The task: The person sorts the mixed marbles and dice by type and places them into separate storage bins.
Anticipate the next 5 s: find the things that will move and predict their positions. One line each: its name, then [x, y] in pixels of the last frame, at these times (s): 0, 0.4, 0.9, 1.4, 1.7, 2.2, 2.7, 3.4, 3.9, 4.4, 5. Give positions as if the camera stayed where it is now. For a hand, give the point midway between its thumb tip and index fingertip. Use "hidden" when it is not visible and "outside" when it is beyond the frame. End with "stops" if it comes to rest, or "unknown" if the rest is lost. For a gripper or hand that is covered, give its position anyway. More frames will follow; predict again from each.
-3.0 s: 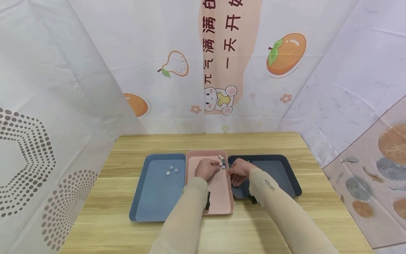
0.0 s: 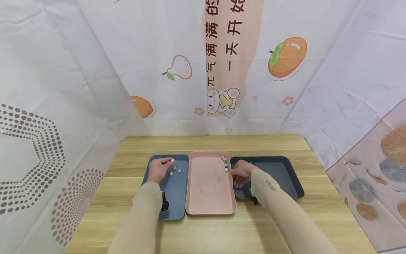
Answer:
white die: [173, 160] [169, 162] [167, 167] [168, 168] [167, 169] hidden hidden [167, 169] stops
left hand: [171, 162] [167, 165] [165, 169] [165, 171] [165, 172] [165, 167] [178, 155] [202, 154] [210, 161] [216, 165] [223, 167]

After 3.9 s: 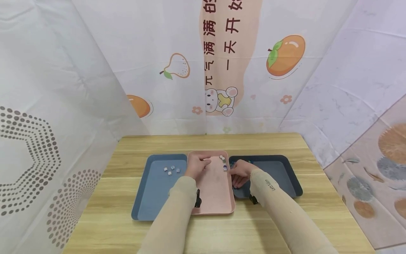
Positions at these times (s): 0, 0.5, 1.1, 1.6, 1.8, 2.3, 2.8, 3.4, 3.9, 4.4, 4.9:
white die: [225, 169] [225, 169] [225, 169] [224, 169] [224, 169] [225, 171] [225, 173] [222, 171] [213, 161] [196, 160] [179, 167]
left hand: [209, 160] [215, 165] [221, 167] [223, 170] [223, 170] [225, 174] [226, 176] [222, 174] [213, 163] [195, 161] [178, 169]

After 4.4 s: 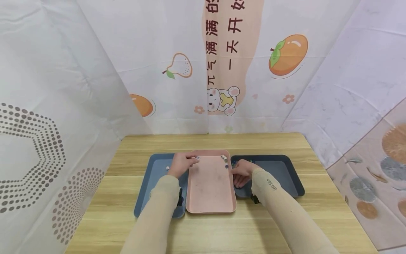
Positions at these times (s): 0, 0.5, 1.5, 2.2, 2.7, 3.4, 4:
white die: [198, 159] [182, 166] [178, 173] [178, 173] [179, 173] hidden hidden
left hand: [197, 160] [180, 168] [177, 175] [176, 176] [179, 166] [190, 164] [188, 172]

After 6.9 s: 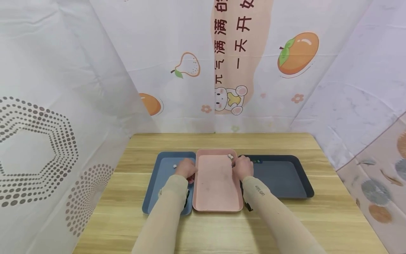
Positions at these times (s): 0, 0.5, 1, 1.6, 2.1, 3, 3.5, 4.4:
dark blue marble: [232, 165] [231, 163] [242, 161] [259, 163] [263, 165] [264, 165] [264, 165] hidden
right hand: [232, 167] [229, 166] [241, 163] [258, 165] [263, 166] [264, 167] [265, 167] [253, 156]

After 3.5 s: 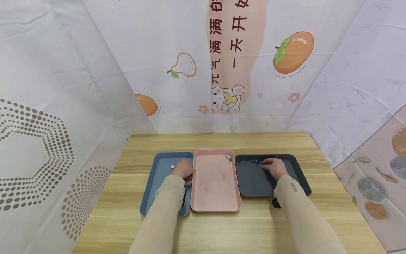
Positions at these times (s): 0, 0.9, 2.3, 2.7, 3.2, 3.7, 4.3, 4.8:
green glass marble: [230, 160] [230, 160] [230, 160] [230, 160] [230, 160] [230, 160] [230, 159] [243, 158]
right hand: [262, 166] [250, 156] [229, 162] [228, 162] [229, 163] [229, 165] [229, 161] [242, 160]

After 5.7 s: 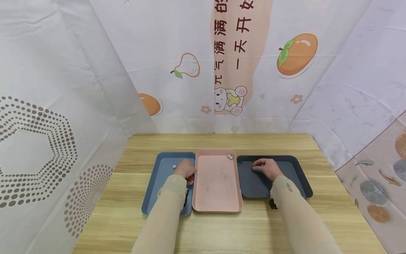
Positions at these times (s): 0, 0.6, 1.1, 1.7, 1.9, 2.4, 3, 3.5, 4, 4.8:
left hand: [194, 175] [193, 175] [193, 175] [194, 175] [194, 175] [194, 175] [193, 175] [194, 174] [191, 173] [214, 159]
right hand: [252, 168] [252, 170] [252, 171] [252, 168] [253, 167] [259, 156] [243, 169] [237, 177] stops

